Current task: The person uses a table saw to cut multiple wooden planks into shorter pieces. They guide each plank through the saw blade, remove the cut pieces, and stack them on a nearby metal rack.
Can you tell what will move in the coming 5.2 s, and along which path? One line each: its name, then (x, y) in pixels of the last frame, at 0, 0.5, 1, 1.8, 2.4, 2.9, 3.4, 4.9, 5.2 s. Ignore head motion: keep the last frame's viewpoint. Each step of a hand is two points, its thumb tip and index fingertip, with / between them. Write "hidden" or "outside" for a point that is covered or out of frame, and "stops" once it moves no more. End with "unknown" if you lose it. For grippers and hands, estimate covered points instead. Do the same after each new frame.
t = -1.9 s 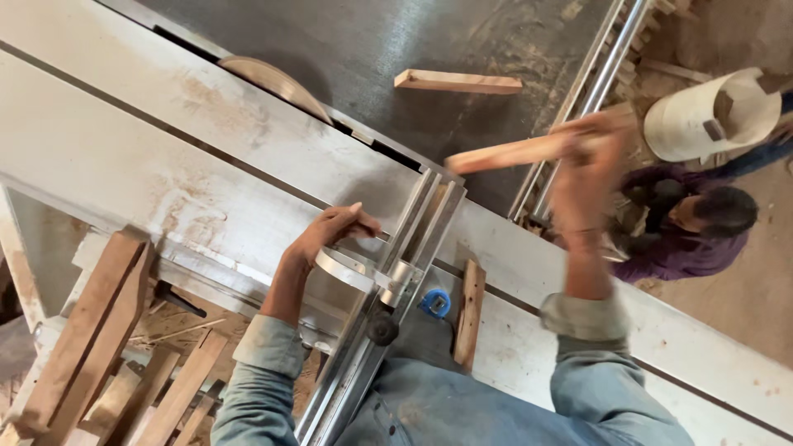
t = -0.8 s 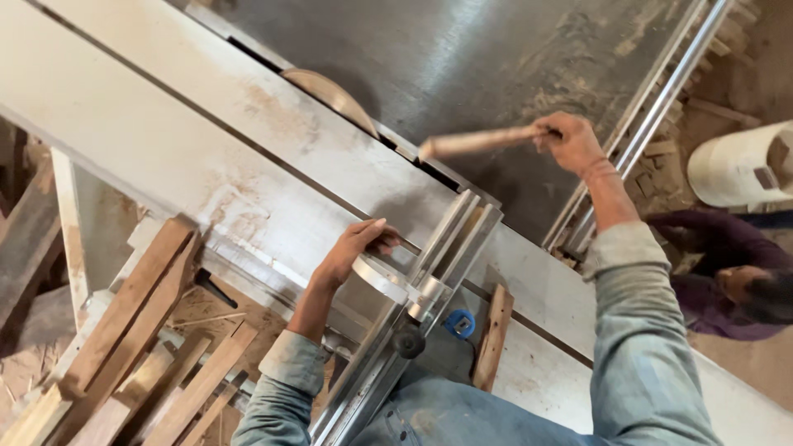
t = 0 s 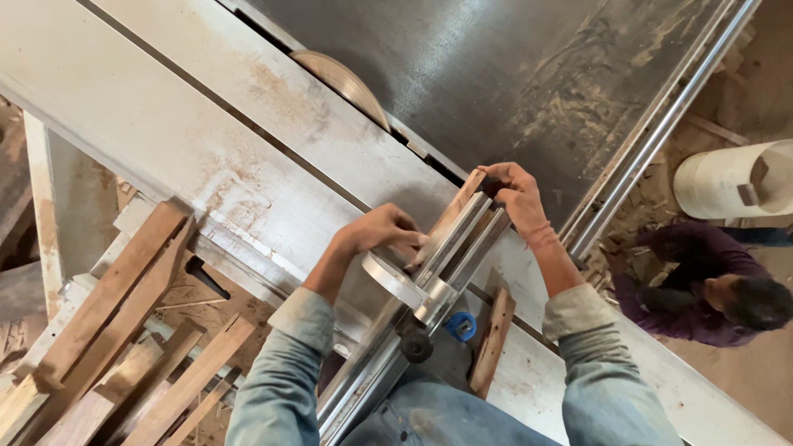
short wooden strip: (451, 216) (445, 203) (447, 199) (460, 223) (450, 218) (446, 217) (499, 277) hidden hidden
sliding saw table with aluminium fence: (419, 310) (419, 310) (418, 321) (412, 306) (409, 307) (393, 294) stops
left hand: (422, 242)/(414, 240) (425, 262)/(419, 261) (428, 258)/(420, 253) (420, 243)/(410, 243) (418, 244)/(409, 244) (421, 242)/(413, 241) (368, 205)/(397, 221) (217, 413)/(216, 408) (172, 442)/(156, 442)
right hand: (500, 194)/(487, 170) (482, 268)/(480, 259) (434, 277)/(430, 268) (432, 263)/(431, 256) (431, 260)/(430, 253) (486, 179)/(489, 167) (480, 200)/(505, 184) (223, 369)/(174, 347) (223, 342)/(177, 321)

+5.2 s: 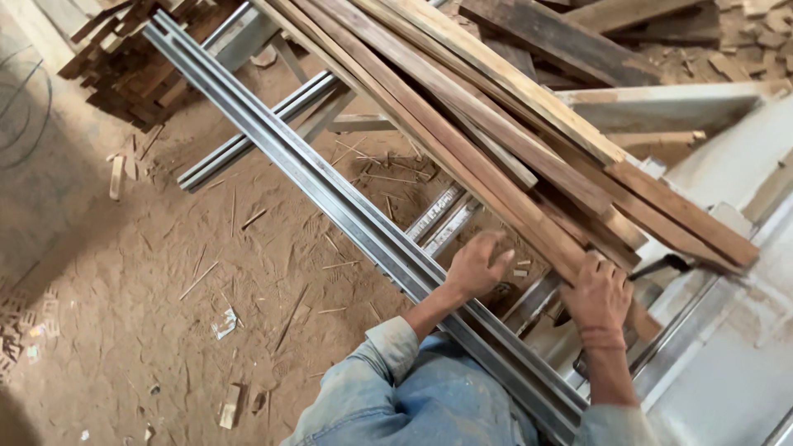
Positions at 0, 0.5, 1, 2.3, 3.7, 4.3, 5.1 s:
bundle of long wooden planks: (446, 149) (413, 155) (416, 168) (397, 191) (370, 168) (369, 159) (367, 161)
long pale wooden plank: hidden (419, 143) (419, 143) (419, 143) (396, 137) (381, 101) (379, 93)
long reddish wooden plank: hidden (442, 134) (442, 134) (442, 134) (442, 134) (434, 135) (437, 158)
left hand: (509, 252)/(501, 234) (434, 163)/(436, 174) (434, 178)/(441, 182) (451, 264)/(474, 233) (464, 255)/(491, 215) (470, 262)/(475, 232) (432, 122)/(401, 122)
right hand: (560, 284)/(593, 253) (525, 319)/(550, 291) (536, 340)/(553, 307) (567, 364)/(614, 345) (533, 276)/(536, 276) (526, 244)/(523, 218) (503, 251)/(522, 253)

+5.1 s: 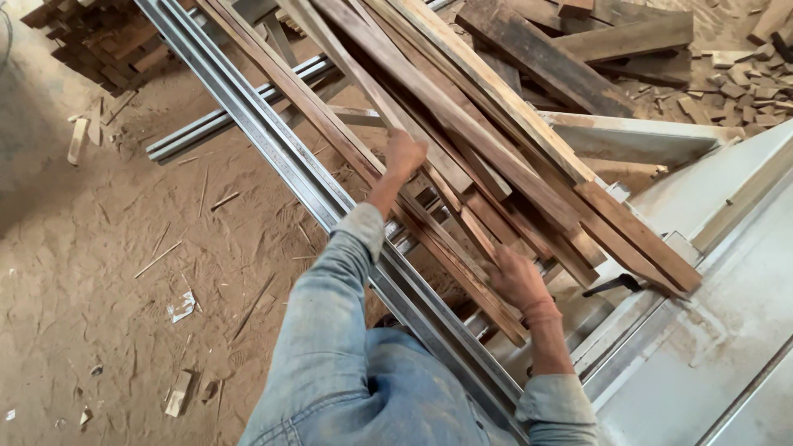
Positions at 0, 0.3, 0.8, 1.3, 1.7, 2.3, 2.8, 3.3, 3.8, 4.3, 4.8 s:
bundle of long wooden planks: (359, 161) (359, 161) (357, 159) (361, 164) (361, 164) (353, 153) (346, 143) (348, 144) (346, 141) (337, 140) (348, 153)
long reddish wooden plank: (428, 167) (432, 190) (413, 203) (420, 178) (409, 147) (402, 141) (378, 145) (368, 146) hidden hidden hidden
left hand: (426, 132)/(395, 127) (426, 157)/(383, 144) (407, 143)/(349, 114) (428, 154)/(397, 117) (442, 223)/(440, 207) (436, 227)/(438, 210) (408, 260)/(463, 232) (419, 272)/(458, 251) (424, 263)/(454, 250) (426, 259)/(456, 246) (414, 267)/(466, 236)
right hand: (482, 264)/(499, 267) (496, 268)/(493, 274) (500, 294)/(496, 265) (504, 275)/(512, 262) (517, 266)/(520, 257) (511, 271)/(520, 265) (497, 314)/(500, 303) (510, 327)/(516, 334) (446, 219)/(436, 229) (451, 219)/(458, 228) (523, 289)/(530, 285)

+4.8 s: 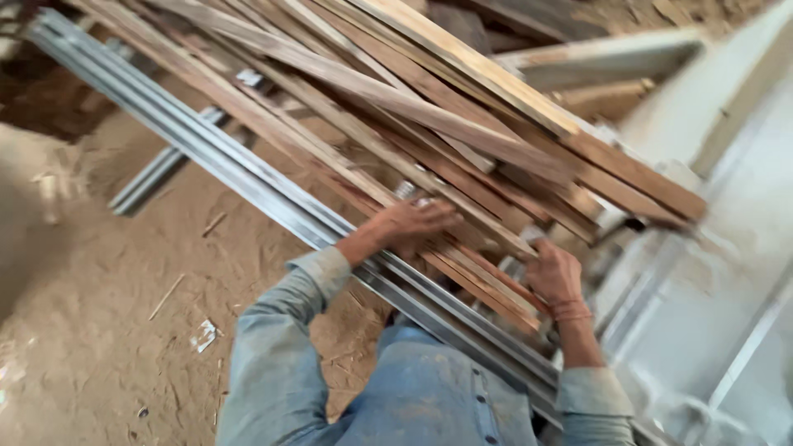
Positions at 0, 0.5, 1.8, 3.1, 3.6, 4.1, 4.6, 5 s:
bundle of long wooden planks: (316, 159) (347, 172) (341, 169) (564, 343) (583, 360) (603, 357) (599, 331) (612, 303)
curved metal flip stop: (717, 445) (717, 445) (717, 445) outside outside outside stops
sliding saw table with aluminium fence: outside outside outside outside outside (605, 441) (612, 415) (640, 387)
left hand: (413, 254)/(457, 213) (410, 258)/(446, 212) (382, 236)/(420, 196) (600, 392)/(637, 354) (607, 417)/(622, 373) (611, 420)/(633, 373) (618, 390)/(637, 345) (625, 358)/(648, 314)
right hand: (525, 253)/(532, 247) (566, 292)/(540, 291) (540, 273)/(524, 272) outside outside (646, 425)/(690, 404) (642, 386)/(667, 371) (657, 359)/(681, 345)

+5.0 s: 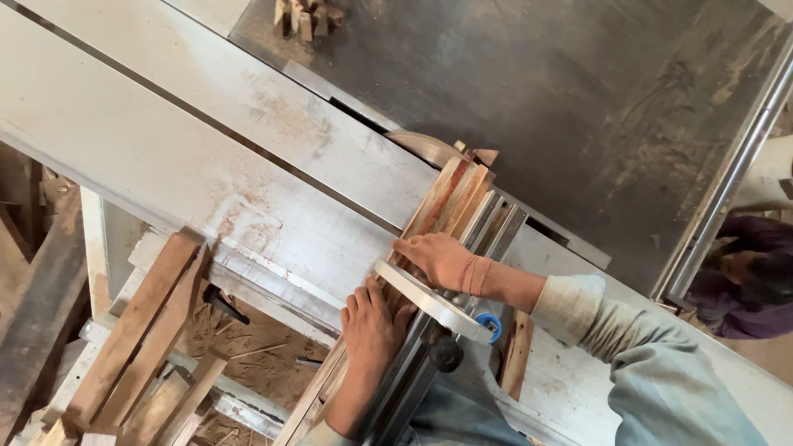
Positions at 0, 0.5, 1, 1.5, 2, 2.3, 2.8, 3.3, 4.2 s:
bundle of long wooden planks: (356, 337) (319, 314) (323, 342) (360, 434) outside outside outside outside (608, 423)
curved metal flip stop: (434, 304) (434, 304) (434, 304) (434, 304) (549, 268) (547, 260) (541, 268) (518, 266) hidden
sliding saw table with aluminium fence: (436, 322) (400, 278) (422, 285) (491, 327) (517, 346) stops
left hand: (413, 307)/(368, 276) (381, 265)/(338, 239) (381, 311)/(338, 274) (415, 397)/(367, 354) outside/(401, 413) (410, 445)/(389, 401) (384, 442)/(341, 402) outside outside/(443, 403)
right hand: (412, 271)/(396, 245) (377, 238)/(361, 205) (394, 240)/(381, 216) (531, 267)/(501, 249) (591, 333)/(586, 307) (596, 327)/(594, 311) (597, 340)/(589, 322) (572, 324)/(571, 286) outside

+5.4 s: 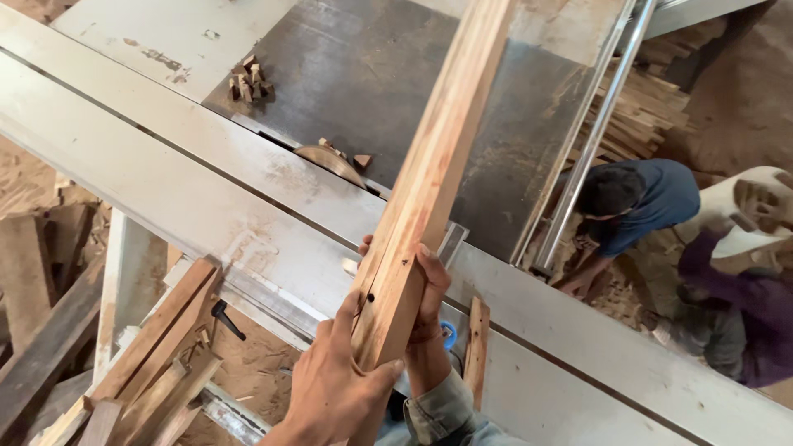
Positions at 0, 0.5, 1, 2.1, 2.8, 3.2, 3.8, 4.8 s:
bundle of long wooden planks: (434, 161) (477, 132) (447, 116) (458, 141) (453, 166) (448, 164) (452, 159) (446, 169)
left hand: (397, 368)/(348, 288) (434, 292)/(375, 222) (411, 241)/(378, 195) (408, 261)/(389, 242) (397, 276)/(385, 251) (385, 295)/(384, 257) (380, 290)/(384, 236) (376, 291)/(403, 232)
right hand: (425, 248)/(378, 232) (478, 197)/(425, 175) (480, 122)/(473, 123) (462, 108)/(496, 80) (471, 122)/(497, 88) (475, 111)/(479, 94) (453, 127)/(483, 114) (449, 128)/(478, 110)

